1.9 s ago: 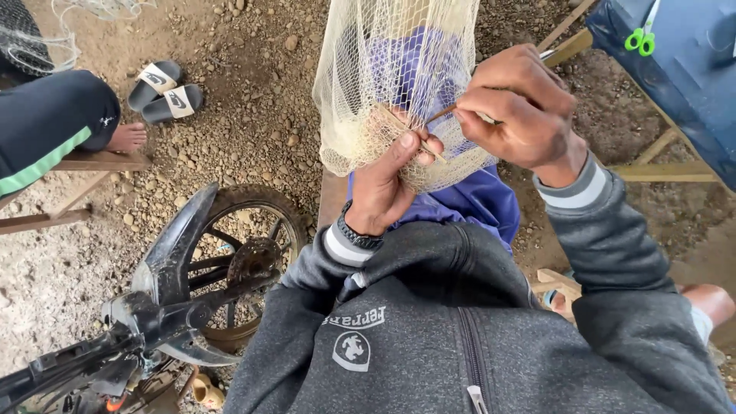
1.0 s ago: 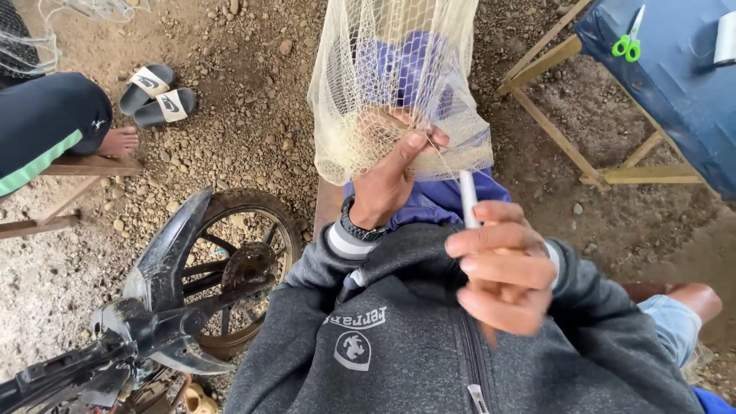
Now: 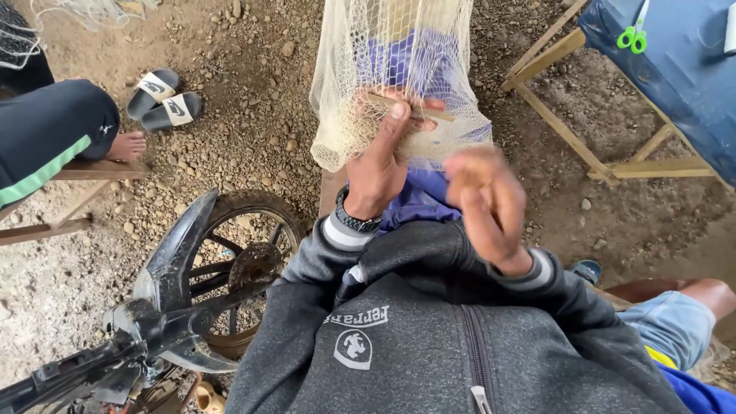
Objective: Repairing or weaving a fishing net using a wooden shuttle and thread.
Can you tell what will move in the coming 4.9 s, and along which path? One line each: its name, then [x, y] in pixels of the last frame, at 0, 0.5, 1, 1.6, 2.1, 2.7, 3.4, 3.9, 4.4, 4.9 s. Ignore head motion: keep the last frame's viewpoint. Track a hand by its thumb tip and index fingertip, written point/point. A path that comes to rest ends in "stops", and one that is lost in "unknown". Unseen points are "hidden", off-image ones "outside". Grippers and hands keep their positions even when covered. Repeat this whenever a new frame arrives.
cream mesh fishing net: [393, 85] [392, 80] [392, 81] [393, 77] [394, 75] [393, 77] [395, 69] [396, 70] [391, 71] [394, 83]
wooden netting shuttle with thread: [465, 181] [487, 117] [506, 119] [504, 112] [513, 107] [524, 101] hidden hidden [533, 85] hidden
flat wooden mesh gauge stick: [412, 108] [418, 100] [428, 102] [437, 98] [440, 99] [449, 93] [453, 98] [453, 94] [452, 90] [440, 107]
left hand: [415, 111]/[438, 102] [390, 97]/[415, 88] [397, 101]/[421, 86] [409, 114]/[426, 88] [421, 87]/[429, 74] [405, 78]/[433, 64] [431, 48]/[437, 46] [426, 47]/[439, 40] [396, 55]/[398, 30] [416, 109]/[434, 93]
right hand: [479, 185]/[444, 165] [448, 109]/[440, 115] [466, 108]/[452, 106] [461, 100]/[449, 89] [459, 102]/[435, 92] [469, 106]/[447, 93] [480, 103]/[454, 99] [482, 102]/[457, 95] [478, 91]/[460, 83] [450, 110]/[446, 105]

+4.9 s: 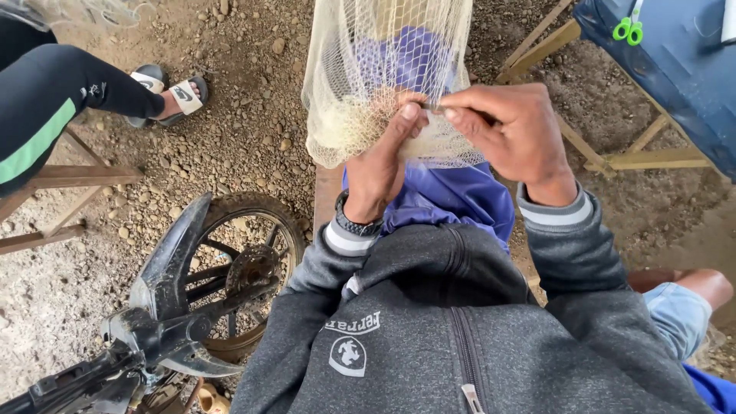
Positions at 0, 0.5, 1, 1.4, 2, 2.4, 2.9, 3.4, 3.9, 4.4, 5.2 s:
cream mesh fishing net: [386, 83] [390, 86] [387, 85] [387, 85] [391, 91] [406, 81] [390, 86] [380, 83] [378, 88] stops
wooden netting shuttle with thread: hidden hidden hidden [504, 144] [455, 193] [506, 125] [483, 115] [497, 116] [509, 117] [442, 91] [432, 90]
flat wooden mesh gauge stick: [435, 107] [435, 110] [428, 108] [444, 107] [440, 135] [450, 127] [421, 131] [372, 114] [358, 116] [381, 134] [386, 136]
left hand: [410, 109]/[428, 91] [415, 111]/[430, 116] [437, 99]/[430, 103] [408, 109]/[428, 98] [414, 118]/[429, 114] [427, 111]/[448, 119] [400, 124]/[432, 133] [345, 112]/[365, 98] [337, 113]/[364, 112] [352, 124]/[380, 127] [372, 136]/[392, 121]
right hand: [446, 111]/[441, 106] [446, 111]/[438, 117] [441, 113]/[425, 115] [479, 124]/[482, 98] [443, 162]/[422, 159] [494, 65]/[487, 82] [454, 94]/[444, 91] [512, 89]/[499, 87] [476, 110]/[503, 116] [421, 77]/[416, 84] [412, 93]/[408, 96]

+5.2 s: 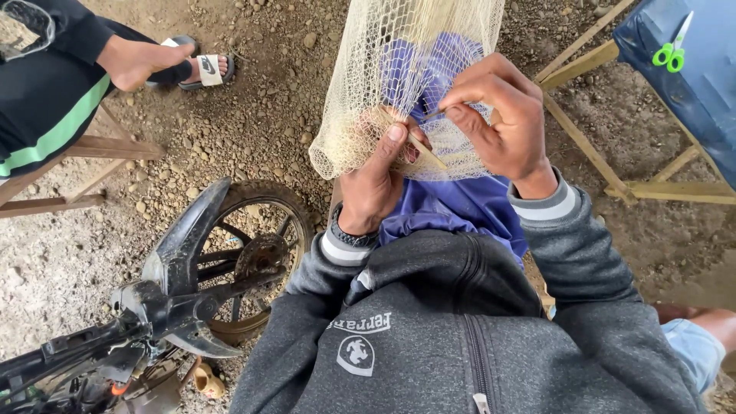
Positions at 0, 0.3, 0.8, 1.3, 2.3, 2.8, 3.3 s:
cream mesh fishing net: [408, 92] [408, 89] [403, 91] [410, 95] [426, 93] [425, 91] [419, 98]
wooden netting shuttle with thread: [469, 100] [466, 98] [425, 115] [599, 183] [485, 356] [486, 218] [486, 112]
flat wooden mesh gauge stick: [414, 140] [418, 145] [421, 126] [424, 107] [425, 130] [438, 129] [439, 143]
left hand: [401, 139]/[422, 126] [401, 131]/[424, 133] [405, 135]/[402, 94] [401, 126]/[408, 104] [430, 136]/[457, 132] [429, 126]/[453, 133] [430, 131]/[452, 140]
right hand: [449, 101]/[444, 103] [447, 96]/[444, 98] [404, 129]/[397, 115] [616, 190]/[627, 157] [448, 341]/[409, 316] [618, 47]/[596, 57] [479, 110]/[482, 105]

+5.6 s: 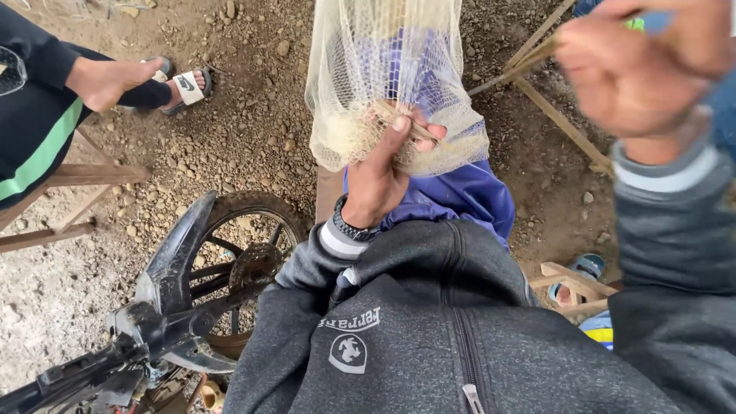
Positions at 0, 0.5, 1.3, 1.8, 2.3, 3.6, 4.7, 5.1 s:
cream mesh fishing net: [389, 90] [380, 95] [378, 96] [376, 94] [373, 91] [377, 80] [388, 85] [392, 81]
wooden netting shuttle with thread: [541, 53] [453, 88] [449, 85] [434, 90] [412, 81] hidden hidden [501, 9]
flat wooden mesh gauge stick: [412, 123] [415, 134] [416, 138] [419, 144] [414, 135] [416, 107] [412, 125] [401, 112]
left hand: [403, 119]/[422, 118] [402, 126]/[428, 128] [403, 125]/[421, 125] [405, 133]/[423, 131] [401, 121]/[423, 121] [404, 103]/[421, 103] [399, 115]/[416, 116] [382, 103]/[405, 103]
right hand: [579, 45]/[571, 29] [442, 93]/[444, 83] [436, 92]/[432, 84] [465, 154]/[436, 89] [405, 112]/[394, 105] [526, 263]/[505, 250] [541, 154]/[511, 150] outside

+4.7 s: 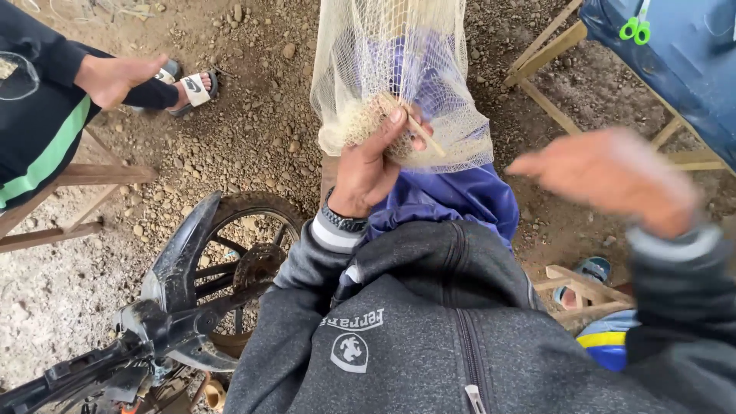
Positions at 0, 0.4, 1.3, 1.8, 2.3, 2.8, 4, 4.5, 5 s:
wooden netting shuttle with thread: hidden [505, 13] [446, 72] [422, 95] [651, 179] hidden hidden [441, 99] [440, 103]
flat wooden mesh gauge stick: [416, 127] [406, 114] [403, 118] [408, 119] [415, 96] [435, 120] [392, 125] [392, 131] [405, 138]
left hand: [404, 116]/[420, 118] [388, 104]/[409, 105] [387, 109]/[413, 109] [403, 143]/[402, 109] [396, 96]/[432, 94] [433, 128]/[450, 118] [395, 132]/[417, 129] [391, 132]/[408, 132] [401, 139]/[417, 134]
right hand: [545, 156]/[514, 153] [618, 5]/outside [440, 63]/[442, 66] [419, 125]/[405, 84] [700, 195]/[680, 141] [461, 195]/[440, 186] unknown

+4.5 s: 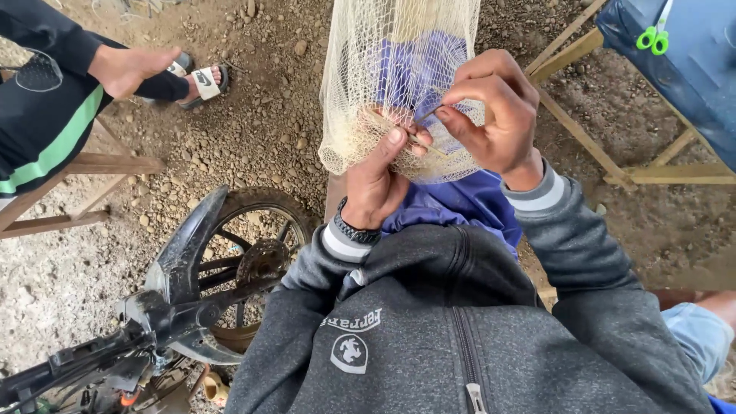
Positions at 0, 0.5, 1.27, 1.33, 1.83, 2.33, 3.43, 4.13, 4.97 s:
wooden netting shuttle with thread: [454, 101] [453, 105] [458, 261] [456, 265] [401, 290] [537, 35] [433, 108] hidden hidden
flat wooden mesh gauge stick: [403, 132] [414, 139] [410, 119] [412, 121] [428, 119] [417, 136] [408, 125] [414, 126] [424, 123]
left hand: [401, 133]/[419, 133] [411, 140]/[427, 136] [403, 122]/[423, 116] [404, 122]/[425, 119] [438, 142]/[462, 131] [404, 129]/[423, 128] [413, 134]/[431, 118] [403, 117]/[421, 118] [404, 117]/[418, 121]
right hand: [443, 106]/[450, 99] [445, 128]/[443, 108] [451, 245]/[435, 226] [447, 257]/[425, 242] [386, 289]/[368, 260] [554, 27]/[533, 11] [412, 134]/[407, 117] [467, 223]/[470, 190] [525, 159]/[510, 153]

